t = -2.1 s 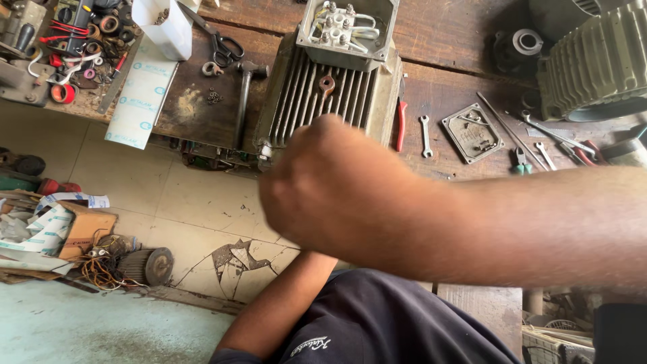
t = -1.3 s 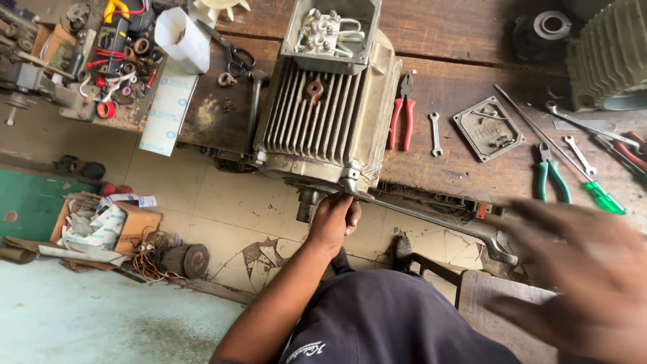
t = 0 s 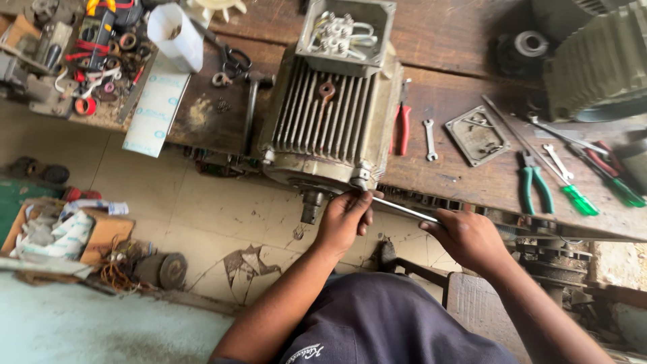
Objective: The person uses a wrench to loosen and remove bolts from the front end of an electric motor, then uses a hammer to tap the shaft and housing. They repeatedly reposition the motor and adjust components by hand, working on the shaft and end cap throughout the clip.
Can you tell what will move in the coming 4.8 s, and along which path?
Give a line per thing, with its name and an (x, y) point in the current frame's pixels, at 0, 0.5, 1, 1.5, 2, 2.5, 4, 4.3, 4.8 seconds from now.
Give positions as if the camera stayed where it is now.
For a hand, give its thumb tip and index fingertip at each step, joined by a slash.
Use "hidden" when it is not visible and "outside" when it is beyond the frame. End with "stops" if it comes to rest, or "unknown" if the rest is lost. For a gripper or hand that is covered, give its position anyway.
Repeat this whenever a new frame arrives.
long offset ring wrench: (423, 216) (430, 213) (357, 258) (309, 245) (326, 220) (322, 222) (244, 188) (249, 182) (314, 231)
left hand: (369, 194)/(381, 198) (394, 200)/(388, 212) (314, 239)/(324, 234) (301, 225)/(301, 222) (323, 215)/(321, 212) (313, 213)/(312, 209) (261, 215)/(265, 200) (261, 206)/(268, 189) (292, 205)/(294, 199)
right hand: (424, 225)/(441, 228) (443, 226)/(448, 213) (385, 281)/(385, 267) (306, 247)/(311, 246) (329, 214)/(343, 213) (327, 216)/(339, 206) (271, 175)/(262, 169) (267, 179)/(261, 171) (302, 231)/(317, 232)

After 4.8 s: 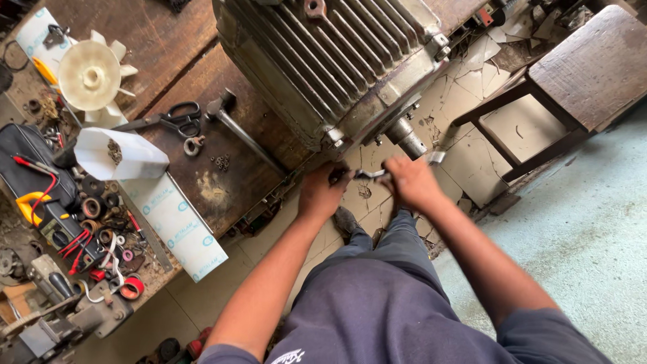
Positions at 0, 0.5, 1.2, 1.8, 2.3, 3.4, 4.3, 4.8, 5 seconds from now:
long offset ring wrench: (389, 171) (395, 136) (328, 188) (369, 184) (399, 131) (323, 190) (375, 170) (382, 136) (381, 141)
left hand: (354, 172)/(348, 167) (350, 164)/(344, 176) (308, 186)/(301, 181) (334, 191)/(328, 178) (346, 177)/(336, 168) (307, 194)/(302, 187) (332, 191)/(323, 178) (346, 169)/(334, 152) (345, 165)/(337, 143)
right hand: (377, 183)/(388, 170) (375, 156)/(382, 138) (348, 170)/(325, 198) (355, 196)/(366, 186) (371, 163)/(377, 140) (347, 166)/(323, 183) (357, 177)/(365, 158) (357, 162)/(363, 136) (351, 166)/(356, 145)

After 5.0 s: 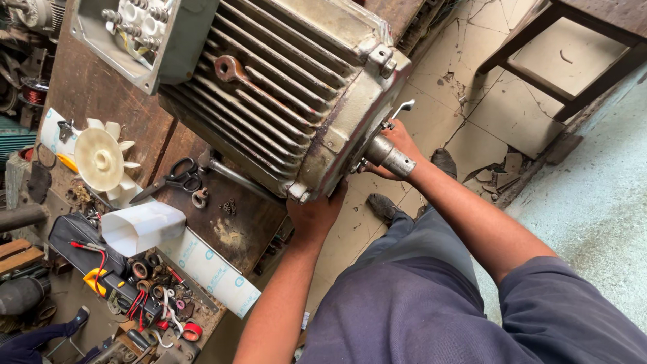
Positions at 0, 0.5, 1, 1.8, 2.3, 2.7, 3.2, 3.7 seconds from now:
long offset ring wrench: (379, 136) (334, 202) (334, 204) (394, 117) (342, 193) (349, 203) (389, 124) (392, 111)
left hand: (345, 176)/(329, 158) (342, 206)/(323, 181) (340, 210)/(334, 198) (349, 178)/(336, 170) (344, 189)/(332, 182) (341, 199)/(331, 187) (355, 178)/(339, 170) (351, 167)/(341, 167)
right hand: (357, 169)/(358, 144) (337, 199)/(291, 210) (340, 196)/(297, 202) (394, 142)/(388, 125) (338, 185)/(313, 186) (339, 193)/(325, 193) (378, 152)/(384, 117) (382, 141)/(394, 117)

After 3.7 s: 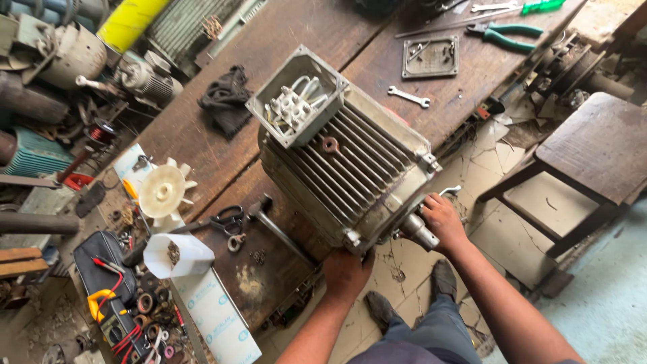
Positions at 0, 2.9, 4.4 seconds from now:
long offset ring wrench: (414, 211) hidden (398, 238)
left hand: (373, 249)/(364, 247) (433, 276)/(419, 277) (383, 243)/(368, 243)
right hand: (402, 234)/(415, 216) outside (395, 239)/(401, 224)

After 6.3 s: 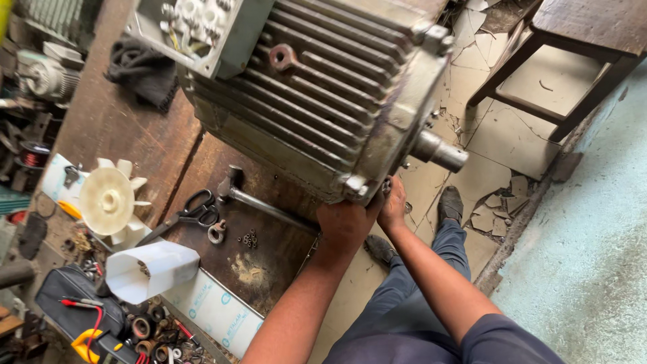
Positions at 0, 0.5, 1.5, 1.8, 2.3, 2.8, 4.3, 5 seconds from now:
long offset ring wrench: (386, 188) hidden hidden (384, 186) (407, 240) (560, 71) outside outside
grey finned electric motor with open terminal box: (311, 91) (311, 91) (311, 91) (311, 91) (311, 91) (311, 91) (311, 91) (296, 104)
left hand: (382, 185)/(369, 179) (387, 188)/(371, 183) (383, 185)/(369, 184) (383, 184)/(371, 185) (361, 244)/(364, 238) (436, 154)/(420, 128) (423, 86)/(380, 46) (429, 101)/(392, 79)
right hand: (378, 174)/(378, 167) (359, 193)/(369, 172) (362, 188)/(367, 174) (372, 185)/(371, 183) (430, 233)/(427, 210) outside outside outside

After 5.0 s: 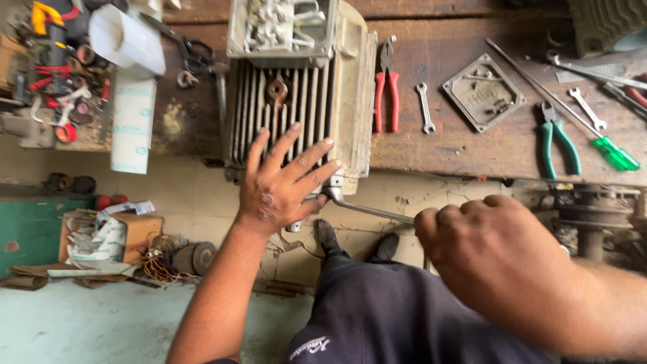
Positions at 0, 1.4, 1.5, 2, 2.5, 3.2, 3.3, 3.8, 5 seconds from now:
long offset ring wrench: (399, 217) (292, 186) (288, 192) (256, 190) (124, 218) (160, 189) (172, 187) (232, 205) (241, 206)
left hand: (333, 198)/(336, 167) (270, 177)/(251, 158) (270, 178)/(252, 158) (276, 173)/(259, 157) (277, 173)/(274, 158) (257, 184)/(253, 166) (253, 185)/(250, 167) (246, 180)/(241, 169) (241, 179)/(236, 165)
right hand: (444, 240)/(452, 231) (328, 216)/(319, 185) (315, 237)/(307, 191) (258, 231)/(254, 210) (113, 287)/(172, 272) (186, 311)/(186, 271) (198, 305)/(201, 273) (304, 297)/(273, 279) (307, 287)/(299, 271)

